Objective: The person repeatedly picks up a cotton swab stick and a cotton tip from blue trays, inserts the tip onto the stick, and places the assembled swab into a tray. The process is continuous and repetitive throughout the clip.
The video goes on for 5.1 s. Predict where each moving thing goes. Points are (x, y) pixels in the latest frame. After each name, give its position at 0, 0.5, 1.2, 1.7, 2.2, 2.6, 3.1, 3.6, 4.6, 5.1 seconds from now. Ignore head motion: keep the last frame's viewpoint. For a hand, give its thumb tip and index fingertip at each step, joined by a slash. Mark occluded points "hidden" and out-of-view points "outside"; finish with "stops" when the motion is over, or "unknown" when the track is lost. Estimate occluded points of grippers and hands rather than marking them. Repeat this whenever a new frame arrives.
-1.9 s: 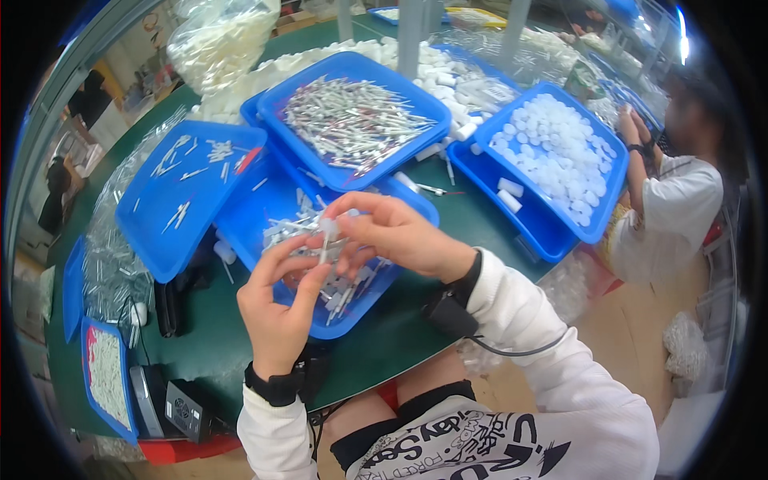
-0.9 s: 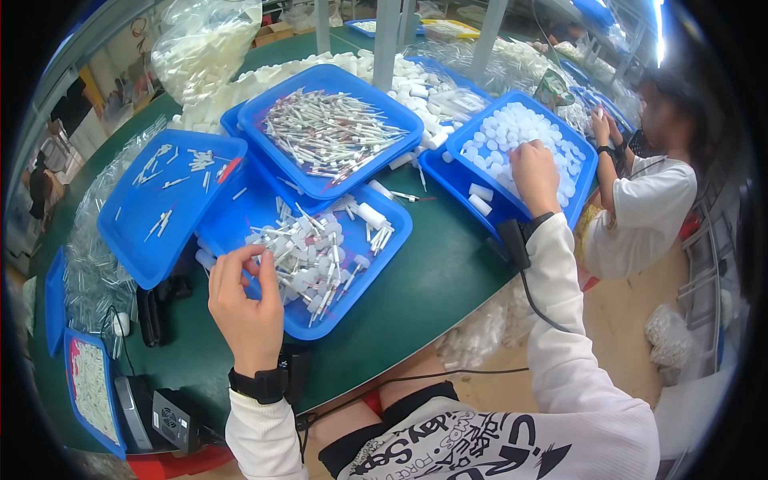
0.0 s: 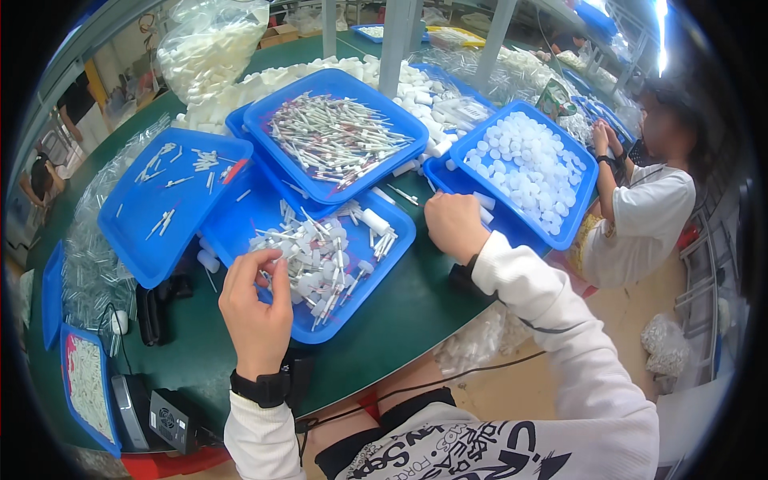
white swab stick with translucent cap: hidden (423, 182) (260, 263) hidden hidden hidden hidden hidden hidden hidden
white swab stick with translucent cap: hidden hidden hidden hidden (421, 171) (327, 235) (295, 244) hidden hidden hidden
left hand: (279, 264)/(277, 256) (281, 265)/(278, 255) (277, 265)/(274, 246) (283, 262)/(263, 247) (272, 255)/(269, 258) (298, 266)/(281, 236) (280, 266)/(278, 256) (274, 261)/(269, 256) (244, 226)/(234, 224) (243, 233)/(236, 230)
right hand: (438, 214)/(438, 215) (441, 196)/(442, 195) (326, 247)/(324, 238) (421, 174)/(421, 172) (422, 172)/(425, 167) (345, 226)/(333, 222) (306, 239)/(303, 238) (386, 183)/(386, 179) (404, 152)/(409, 150) (408, 206)/(412, 203)

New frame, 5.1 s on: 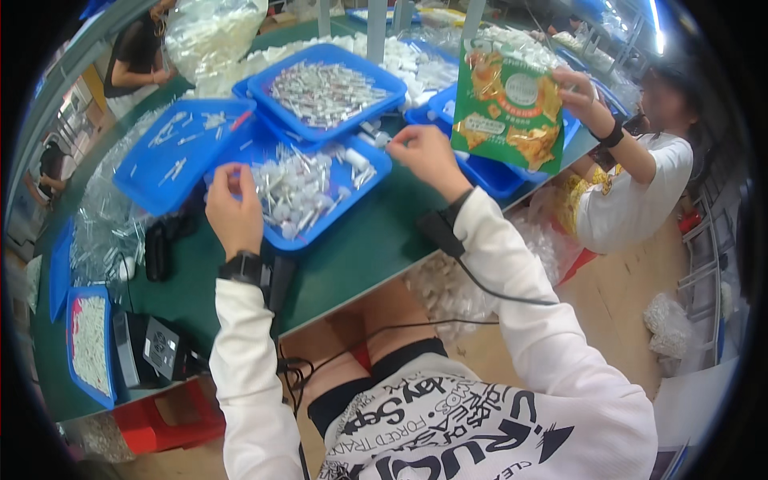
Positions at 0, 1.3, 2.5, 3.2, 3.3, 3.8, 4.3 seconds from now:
white swab stick with translucent cap: (379, 139) (330, 141) (300, 179) (304, 177) stops
left hand: (244, 169)/(238, 168) (278, 182)/(272, 174) (289, 190)/(289, 181) (290, 190)/(291, 178) (291, 190)/(291, 180) (293, 191)/(290, 178) (289, 196)/(290, 185)
right hand: (388, 147)/(393, 147) (333, 127)/(324, 142) (310, 191)/(301, 172) (313, 187)/(305, 165) (318, 189)/(305, 168) (321, 184)/(310, 160) (317, 186)/(321, 161)

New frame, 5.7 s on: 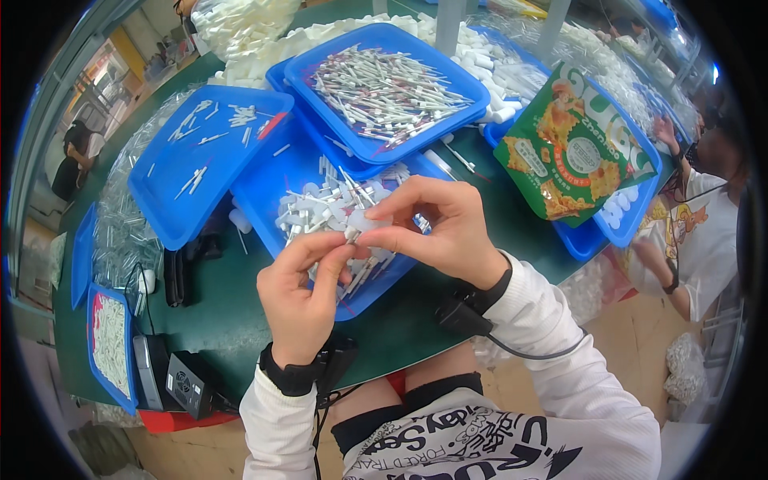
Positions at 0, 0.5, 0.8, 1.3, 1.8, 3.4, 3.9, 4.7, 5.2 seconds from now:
green snack bag: (571, 149) (571, 149) (571, 149) (571, 149) (571, 149) (567, 149) (548, 156) (553, 155) (556, 157)
left hand: (342, 251)/(347, 239) (341, 251)/(342, 236) (340, 253)/(342, 242) (336, 257)/(343, 241) (331, 245)/(330, 231) (326, 231)/(324, 231) (334, 235)/(330, 235) stops
right hand: (373, 246)/(374, 219) (385, 240)/(366, 211) (380, 243)/(367, 222) (373, 252)/(362, 226) (381, 245)/(361, 218) (575, 110)/(569, 113) (537, 157)/(513, 144) (543, 140)/(536, 130) (540, 148)/(530, 134)

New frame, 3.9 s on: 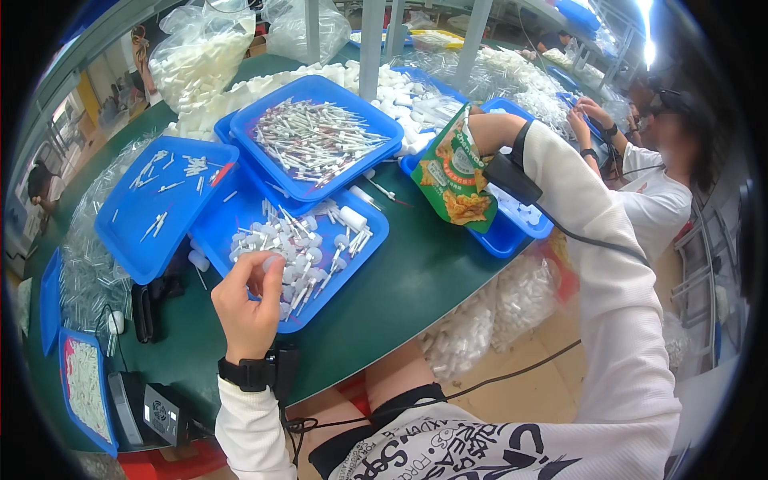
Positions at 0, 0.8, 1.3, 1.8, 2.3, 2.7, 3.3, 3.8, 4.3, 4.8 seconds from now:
green snack bag: (457, 174) (459, 171) (459, 172) (461, 173) (462, 163) (478, 147) (469, 167) (476, 161) stops
yellow snack chip: hidden hidden hidden hidden hidden hidden hidden (520, 110) (574, 221) hidden
right hand: (452, 178)/(431, 170) (456, 161)/(449, 154) (452, 169)/(443, 159) (464, 177)/(452, 170) (477, 153)/(473, 147) (498, 134)/(492, 125) (482, 121)/(489, 114) (524, 102)/(523, 104) (594, 231)/(588, 215) outside

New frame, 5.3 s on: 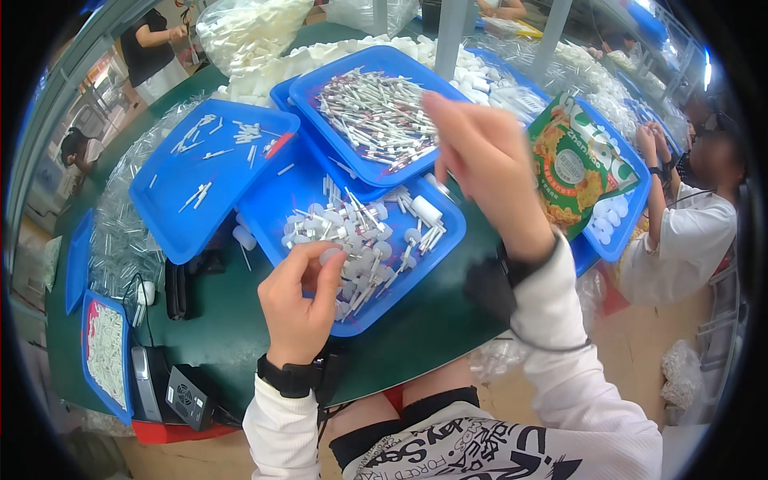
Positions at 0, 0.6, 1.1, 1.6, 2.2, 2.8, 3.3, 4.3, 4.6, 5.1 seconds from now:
translucent round cap: (331, 257) (305, 237) (280, 241) (333, 265) (339, 244) (345, 224) (350, 233) (351, 240) (351, 242) (348, 250)
thin white swab stick: hidden hidden hidden hidden hidden (327, 214) (336, 239) (336, 248) stops
left hand: (343, 255)/(339, 249) (310, 244)/(309, 224) (284, 246)/(287, 230) (329, 262)/(346, 258) (323, 251)/(332, 245) (304, 248)/(318, 232) (324, 257)/(333, 252) (324, 274)/(338, 252) (324, 257)/(327, 232) (324, 263)/(328, 254)
right hand: (446, 119)/(443, 162) (401, 131)/(401, 122) (390, 130)/(386, 116) (352, 217)/(347, 216) (343, 268)/(319, 233) (351, 245)/(339, 199) (353, 256)/(342, 223) (351, 275)/(340, 245) (354, 264)/(346, 232) (355, 265)/(345, 239)

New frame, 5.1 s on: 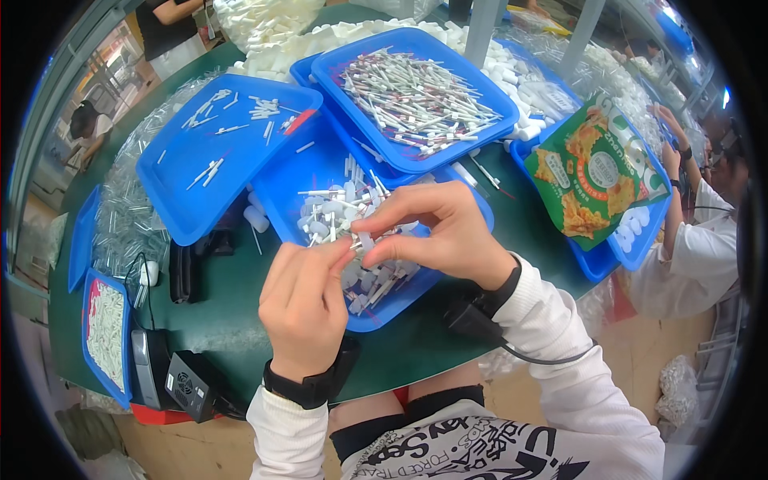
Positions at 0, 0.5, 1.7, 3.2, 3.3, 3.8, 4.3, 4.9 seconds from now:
translucent round cap: hidden hidden hidden hidden hidden (635, 216) (557, 213) (357, 228)
left hand: (337, 254)/(343, 245) (335, 242)/(332, 234) (298, 227)/(299, 216) (306, 241)/(330, 237) (336, 248)/(356, 245) (343, 245)/(362, 243) (349, 246)/(364, 244) (345, 248)/(357, 245)
right hand: (372, 258)/(363, 229) (423, 153)/(414, 138) (464, 85)/(462, 78) (640, 201)/(638, 192) (659, 216)/(658, 207) (629, 217)/(632, 203) (576, 220)/(578, 190) (375, 238)/(344, 215)

